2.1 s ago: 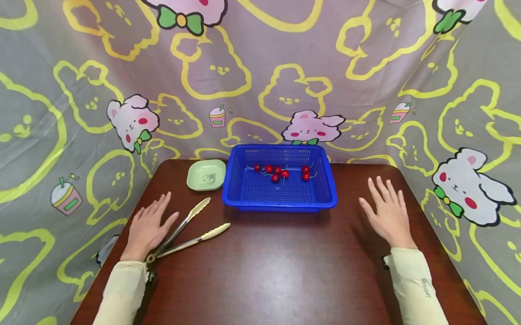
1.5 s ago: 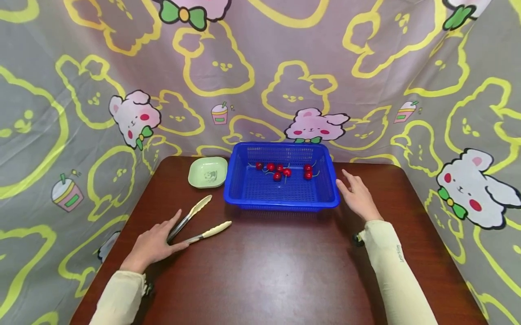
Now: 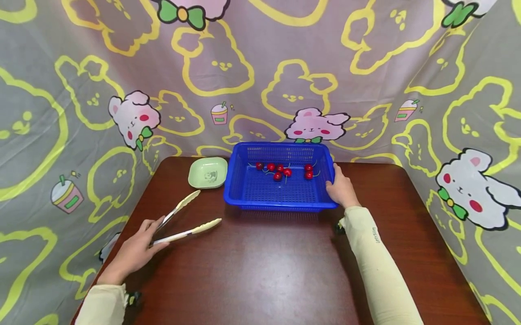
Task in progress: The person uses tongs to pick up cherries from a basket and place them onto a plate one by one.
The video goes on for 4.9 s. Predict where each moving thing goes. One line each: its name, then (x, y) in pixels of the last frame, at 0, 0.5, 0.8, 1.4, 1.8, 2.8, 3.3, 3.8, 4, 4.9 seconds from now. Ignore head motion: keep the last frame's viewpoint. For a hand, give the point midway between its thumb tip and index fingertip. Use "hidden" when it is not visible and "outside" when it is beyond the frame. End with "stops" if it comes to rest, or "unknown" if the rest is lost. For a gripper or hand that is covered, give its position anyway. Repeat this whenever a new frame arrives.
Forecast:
metal tongs with cream tips: (175, 226) (167, 209) (177, 200) (203, 186) (221, 178) (249, 173) (253, 175) (256, 179) stops
left hand: (166, 231) (156, 216) (165, 204) (193, 191) (213, 181) (242, 174) (247, 176) (249, 180) stops

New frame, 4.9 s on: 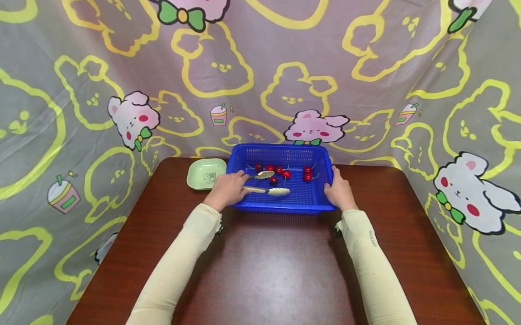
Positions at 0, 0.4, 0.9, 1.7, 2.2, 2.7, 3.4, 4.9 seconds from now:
metal tongs with cream tips: (255, 184) (252, 184) (252, 184) (252, 184) (253, 183) (255, 181) (251, 176) (214, 171)
red cherry: (274, 181) (275, 179) (276, 179) (276, 179) (277, 178) (280, 173) (278, 164) (240, 152)
left hand: (249, 184) (248, 185) (247, 185) (247, 185) (247, 184) (248, 182) (243, 179) (203, 176)

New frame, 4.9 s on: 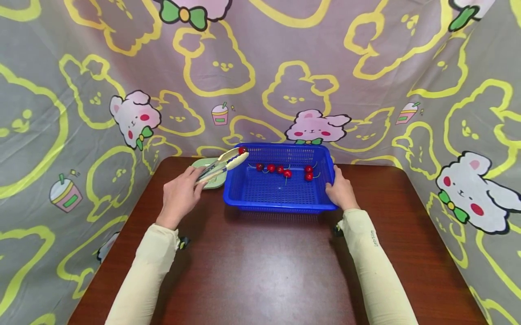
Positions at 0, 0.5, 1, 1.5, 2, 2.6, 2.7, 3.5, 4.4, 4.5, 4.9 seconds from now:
metal tongs with cream tips: (215, 170) (197, 168) (196, 168) (198, 172) (199, 176) (199, 178) (199, 178) (203, 162) (251, 171) (253, 173) (262, 178)
red cherry: (242, 151) (224, 147) (220, 150) (220, 156) (219, 161) (218, 165) stops
left hand: (205, 175) (188, 173) (187, 174) (189, 177) (190, 181) (190, 183) (190, 182) (198, 164) (245, 175) (248, 176) (257, 179)

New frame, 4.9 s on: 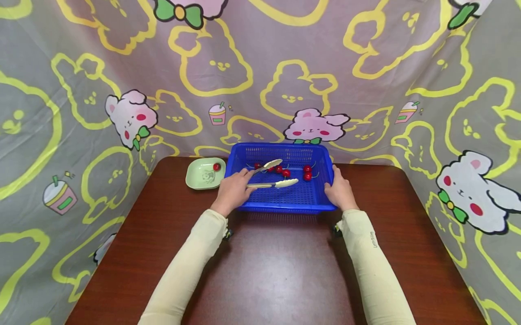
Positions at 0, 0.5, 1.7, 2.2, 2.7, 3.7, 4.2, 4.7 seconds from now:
metal tongs with cream tips: (260, 178) (263, 181) (264, 181) (264, 181) (261, 177) (244, 174) (235, 174) (219, 172)
red cherry: (286, 173) (286, 173) (290, 175) (290, 174) (290, 166) (276, 156) (269, 155) (251, 152)
left hand: (255, 180) (258, 181) (261, 182) (261, 182) (258, 179) (239, 178) (231, 179) (213, 178)

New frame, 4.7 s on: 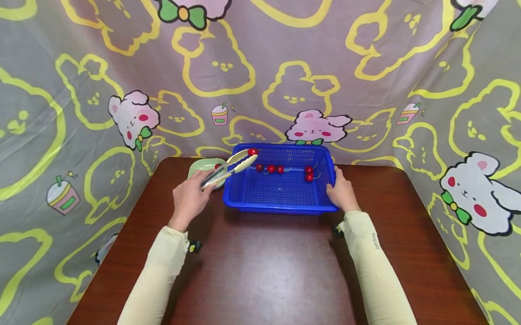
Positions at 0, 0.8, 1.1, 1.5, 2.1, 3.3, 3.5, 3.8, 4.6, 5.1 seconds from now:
metal tongs with cream tips: (221, 172) (196, 171) (191, 172) (185, 175) (184, 179) (187, 185) (188, 183) (186, 184) (203, 170) (229, 174)
red cherry: (253, 153) (225, 149) (219, 150) (212, 153) (209, 157) (209, 166) stops
left hand: (215, 178) (190, 177) (186, 178) (179, 180) (177, 184) (180, 189) (180, 189) (179, 188) (198, 173) (225, 177)

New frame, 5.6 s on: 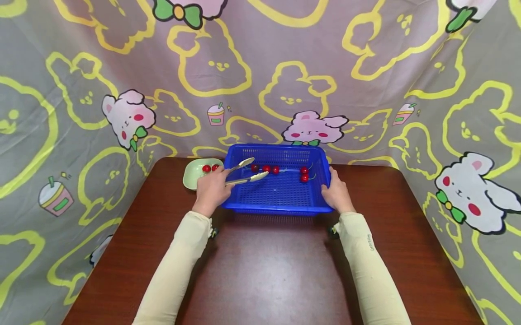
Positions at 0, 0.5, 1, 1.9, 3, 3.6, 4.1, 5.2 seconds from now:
metal tongs with cream tips: (235, 176) (237, 177) (238, 180) (239, 176) (231, 172) (221, 172) (208, 173) (186, 179)
red cherry: (254, 168) (254, 168) (257, 172) (262, 164) (257, 156) (246, 155) (233, 154) (207, 159)
left hand: (232, 178) (234, 180) (234, 181) (236, 179) (228, 176) (217, 177) (203, 178) (182, 183)

